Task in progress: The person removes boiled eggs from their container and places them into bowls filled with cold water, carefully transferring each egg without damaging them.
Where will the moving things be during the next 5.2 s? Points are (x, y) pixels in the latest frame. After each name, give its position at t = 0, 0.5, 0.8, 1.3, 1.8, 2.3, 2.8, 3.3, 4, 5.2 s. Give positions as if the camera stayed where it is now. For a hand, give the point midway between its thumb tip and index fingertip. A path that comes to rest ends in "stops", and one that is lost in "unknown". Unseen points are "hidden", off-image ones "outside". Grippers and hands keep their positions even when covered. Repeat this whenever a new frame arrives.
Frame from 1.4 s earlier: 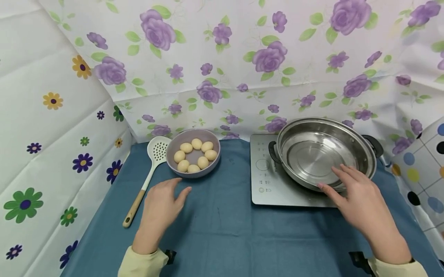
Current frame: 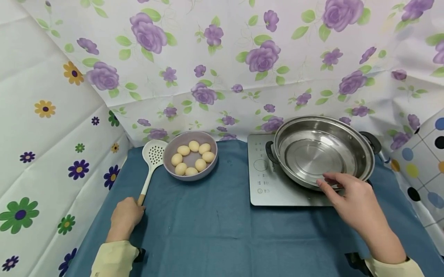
white slotted spoon with wooden handle: (150, 173) (150, 174) (149, 174) (145, 171) (141, 157) (163, 145) (178, 142) (180, 142) (169, 139) (158, 133)
left hand: (141, 208) (144, 204) (142, 203) (137, 196) (131, 187) (146, 180) (155, 177) (158, 176) (136, 170) (123, 151)
right hand: (313, 178) (317, 177) (317, 178) (321, 176) (337, 158) (364, 131) (369, 131) (367, 152) (364, 145) (367, 149)

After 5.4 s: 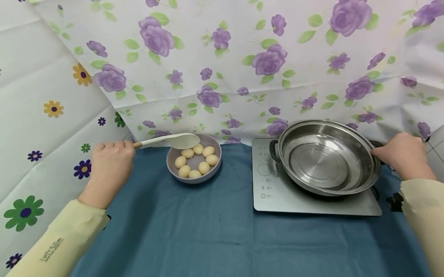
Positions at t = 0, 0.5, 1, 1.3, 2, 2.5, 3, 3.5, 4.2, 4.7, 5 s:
white slotted spoon with wooden handle: (161, 138) (160, 136) (168, 140) (171, 147) (172, 159) (178, 164) (173, 162) (170, 160) stops
pale beige egg: (198, 148) (198, 148) (198, 148) (199, 153) (202, 160) (202, 161) (196, 153) (198, 147) (195, 148) (198, 144) (197, 145)
left hand: (126, 149) (127, 147) (137, 155) (142, 162) (147, 172) (151, 175) (147, 174) (141, 176) stops

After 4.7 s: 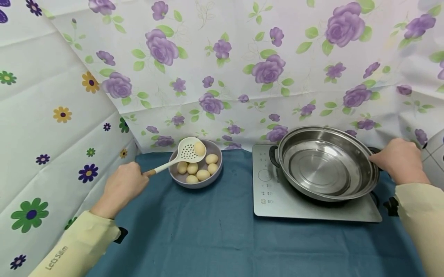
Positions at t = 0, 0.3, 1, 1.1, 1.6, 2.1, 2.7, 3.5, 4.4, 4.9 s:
white slotted spoon with wooden handle: (172, 162) (172, 163) (172, 159) (175, 158) (201, 148) (233, 140) (257, 140) (285, 144) (292, 145) (292, 144)
pale beige egg: (200, 148) (198, 149) (195, 149) (198, 147) (225, 139) (258, 134) (283, 137) (308, 144) (313, 150) (315, 153)
left hand: (145, 179) (144, 180) (144, 177) (146, 175) (165, 162) (196, 153) (219, 151) (253, 152) (265, 155) (266, 153)

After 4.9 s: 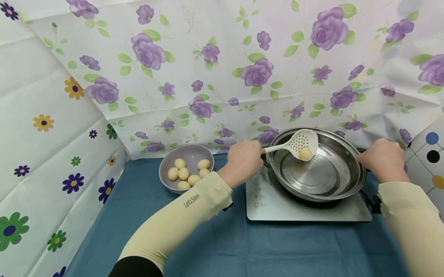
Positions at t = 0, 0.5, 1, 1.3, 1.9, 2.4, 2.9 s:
white slotted spoon with wooden handle: (282, 146) (279, 145) (277, 144) (276, 143) (263, 134) (231, 136) (190, 152)
pale beige egg: (305, 154) (312, 169) stops
left hand: (257, 156) (255, 154) (252, 154) (252, 153) (231, 151) (202, 157) (164, 176)

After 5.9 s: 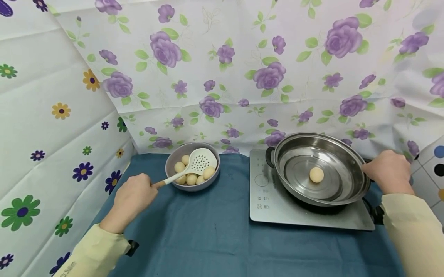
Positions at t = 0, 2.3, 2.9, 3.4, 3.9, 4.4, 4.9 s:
white slotted spoon with wooden handle: (182, 174) (178, 174) (185, 164) (200, 157) (224, 147) (249, 142) (272, 145)
pale beige egg: (209, 172) (205, 161) (212, 152) (223, 150) (248, 142) (275, 138) (298, 143)
left hand: (153, 190) (149, 191) (155, 184) (169, 175) (192, 165) (218, 158) (238, 160)

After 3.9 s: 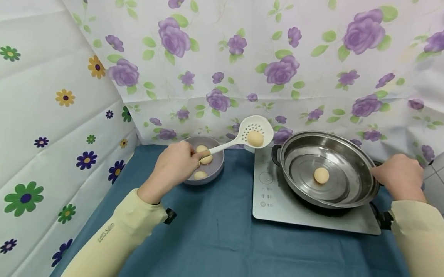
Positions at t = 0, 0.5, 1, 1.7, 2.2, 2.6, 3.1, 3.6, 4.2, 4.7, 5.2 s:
white slotted spoon with wooden handle: (231, 143) (257, 139) (281, 144) (292, 153) (292, 154) (293, 155) (294, 155) (297, 152) (293, 149) (291, 151) (285, 149)
pale beige egg: (255, 138) (284, 136) (308, 142) (316, 155) (314, 156) (316, 159) (318, 162) (334, 175) stops
left hand: (198, 160) (224, 154) (245, 157) (259, 161) (261, 163) (265, 165) (267, 164) (272, 160) (267, 159) (262, 161) (249, 161)

